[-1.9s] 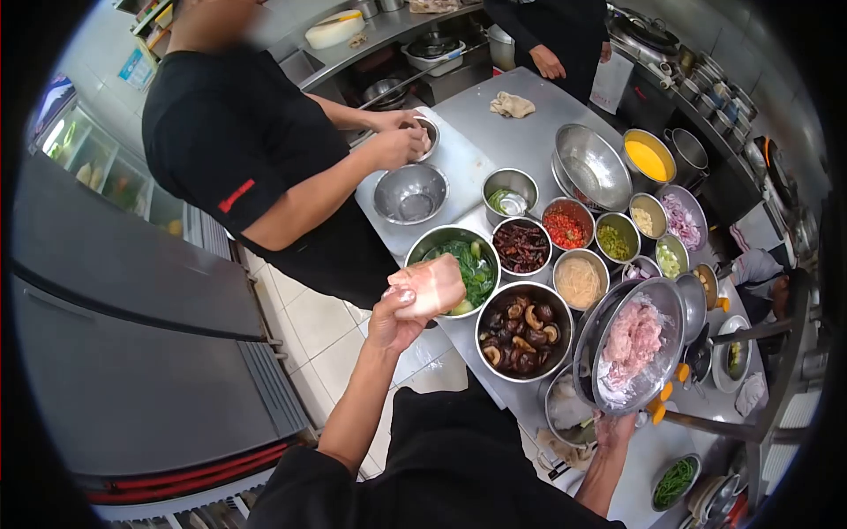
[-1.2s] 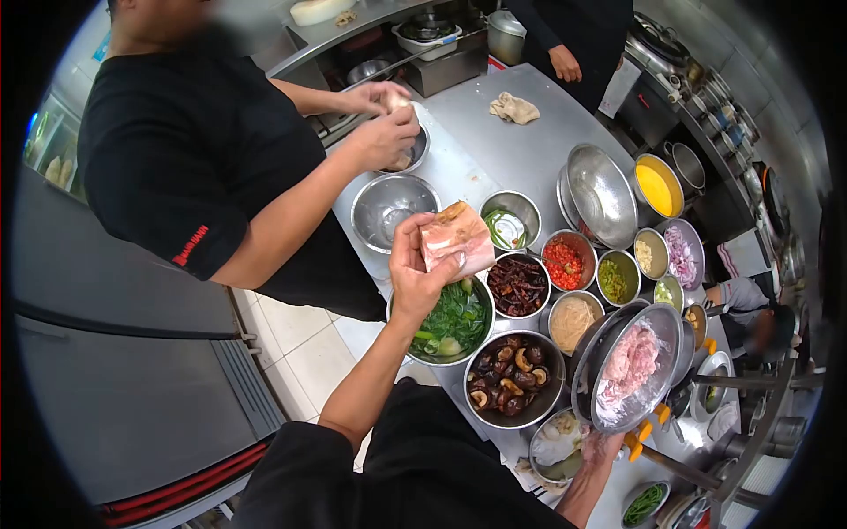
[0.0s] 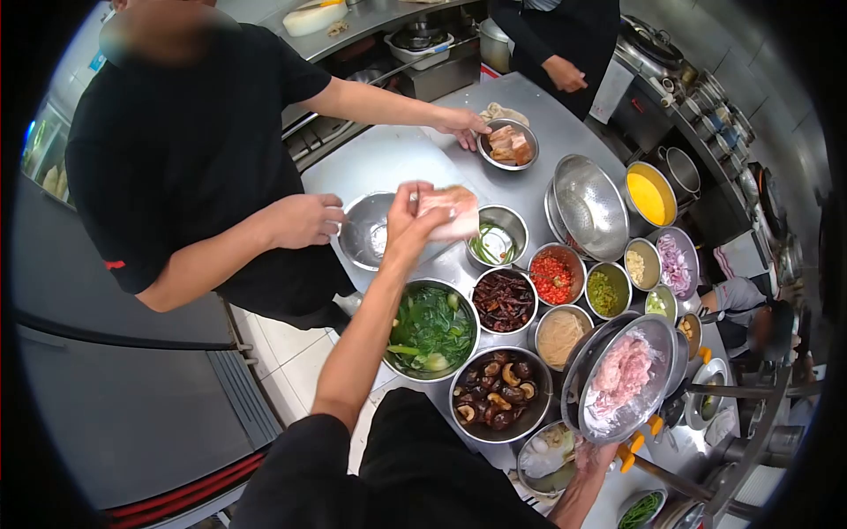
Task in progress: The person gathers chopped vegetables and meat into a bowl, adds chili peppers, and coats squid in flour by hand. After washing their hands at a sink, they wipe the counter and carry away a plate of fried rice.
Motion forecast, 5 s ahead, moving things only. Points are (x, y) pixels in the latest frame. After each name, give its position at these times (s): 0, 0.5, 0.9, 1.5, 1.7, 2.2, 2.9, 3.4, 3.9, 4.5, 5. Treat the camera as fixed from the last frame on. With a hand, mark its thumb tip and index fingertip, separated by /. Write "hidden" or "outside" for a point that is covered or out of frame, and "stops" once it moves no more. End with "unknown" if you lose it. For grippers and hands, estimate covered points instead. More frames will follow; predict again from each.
slab of raw pork belly: (449, 213) (449, 188) (332, 132) (332, 132) (332, 132) (332, 132) (332, 132) hidden hidden hidden hidden
steel bowl of raw meat with plastic wrap: (626, 377) (616, 380) (550, 383) (236, 402) (190, 371) (163, 236) (331, 96) (473, 127) (441, 110) stops
left hand: (449, 206)/(435, 186) (462, 191)/(439, 172) (422, 220)/(412, 206) (185, 376)/(187, 378) (146, 344)/(150, 345) (156, 357)/(161, 359) (197, 220)/(200, 222) (192, 151)/(195, 154) (234, 51)/(230, 58) (232, 72)/(238, 71) (240, 84)/(248, 83)
right hand: (619, 416)/(610, 399) (607, 416)/(602, 399) (555, 412)/(557, 390) (283, 417)/(279, 419) (234, 384)/(236, 392) (199, 251)/(196, 260) (357, 128)/(356, 126) (482, 141)/(485, 142) (260, 75)/(265, 76) (235, 71)/(238, 74) (230, 76)/(238, 74)

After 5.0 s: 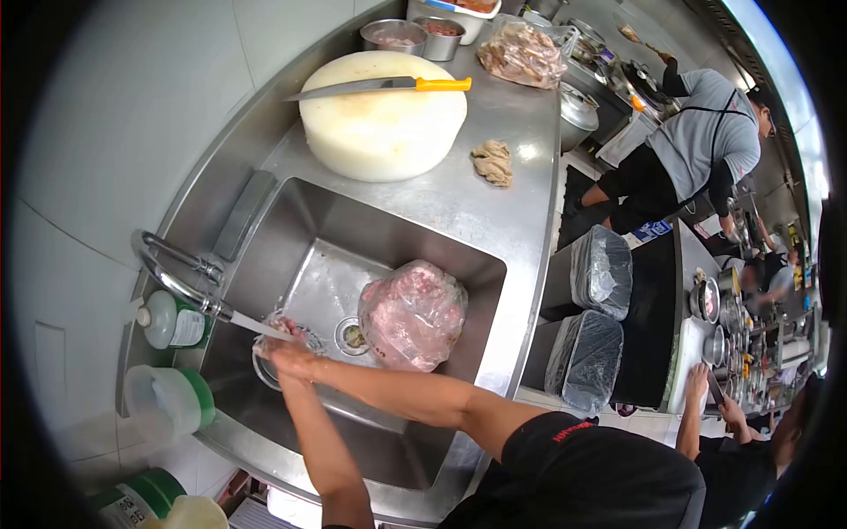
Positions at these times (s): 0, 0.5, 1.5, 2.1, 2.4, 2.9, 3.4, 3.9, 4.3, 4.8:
chrome faucet with lever handle: (183, 272) (183, 272) (183, 272) (168, 271) (204, 296) hidden hidden hidden hidden hidden
left hand: (265, 324)/(277, 309) (272, 319)/(278, 316) (270, 328)/(282, 319) (196, 281)/(200, 269) (346, 378)/(332, 360) (565, 485)/(562, 483) outside (667, 505)/(662, 507) (644, 473)/(645, 471) (684, 446)/(680, 446)
right hand: (258, 334)/(262, 312) (278, 342)/(273, 332) (281, 325)/(284, 331) (344, 359)/(343, 367) (428, 397)/(426, 395) (543, 498)/(541, 501) outside outside (659, 525)/(657, 525) (657, 514)/(655, 514)

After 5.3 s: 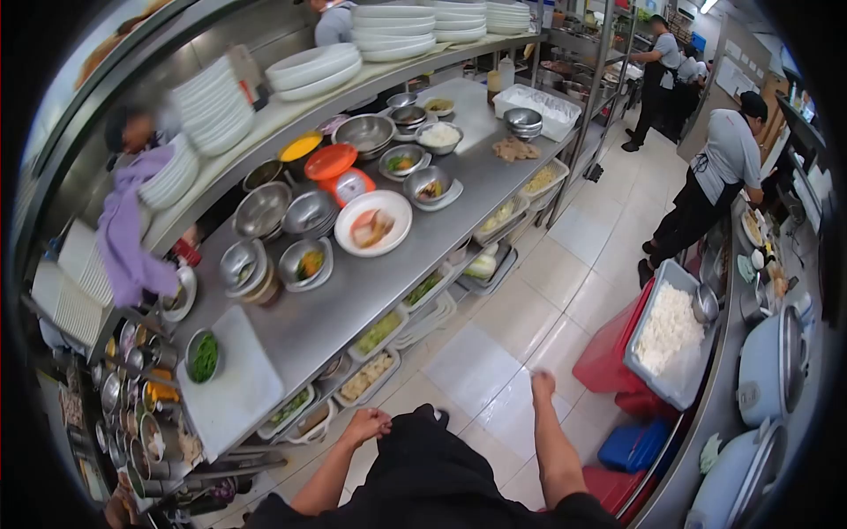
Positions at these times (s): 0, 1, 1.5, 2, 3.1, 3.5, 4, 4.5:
beige wiping cloth: (516, 149) (503, 161) (492, 143) (470, 110) (455, 238) (336, 313) (481, 185) (556, 146)
square white plate of fried rice: (438, 107) (440, 105) (456, 95) (475, 123) (504, 318) (516, 364) (505, 302) (526, 177)
left hand: (389, 412)/(390, 415) (442, 113)/(441, 118) (451, 103)/(448, 105) (480, 138)/(470, 143) (542, 337)/(522, 346) (556, 376)/(536, 388) (535, 330)/(509, 338) (533, 210)/(518, 208)
right hand: (532, 375)/(534, 374) (502, 170)/(503, 161) (485, 155)/(488, 139) (455, 113)/(468, 104) (465, 244)/(449, 242) (343, 327)/(327, 326) (493, 196)/(481, 191) (557, 151)/(551, 145)

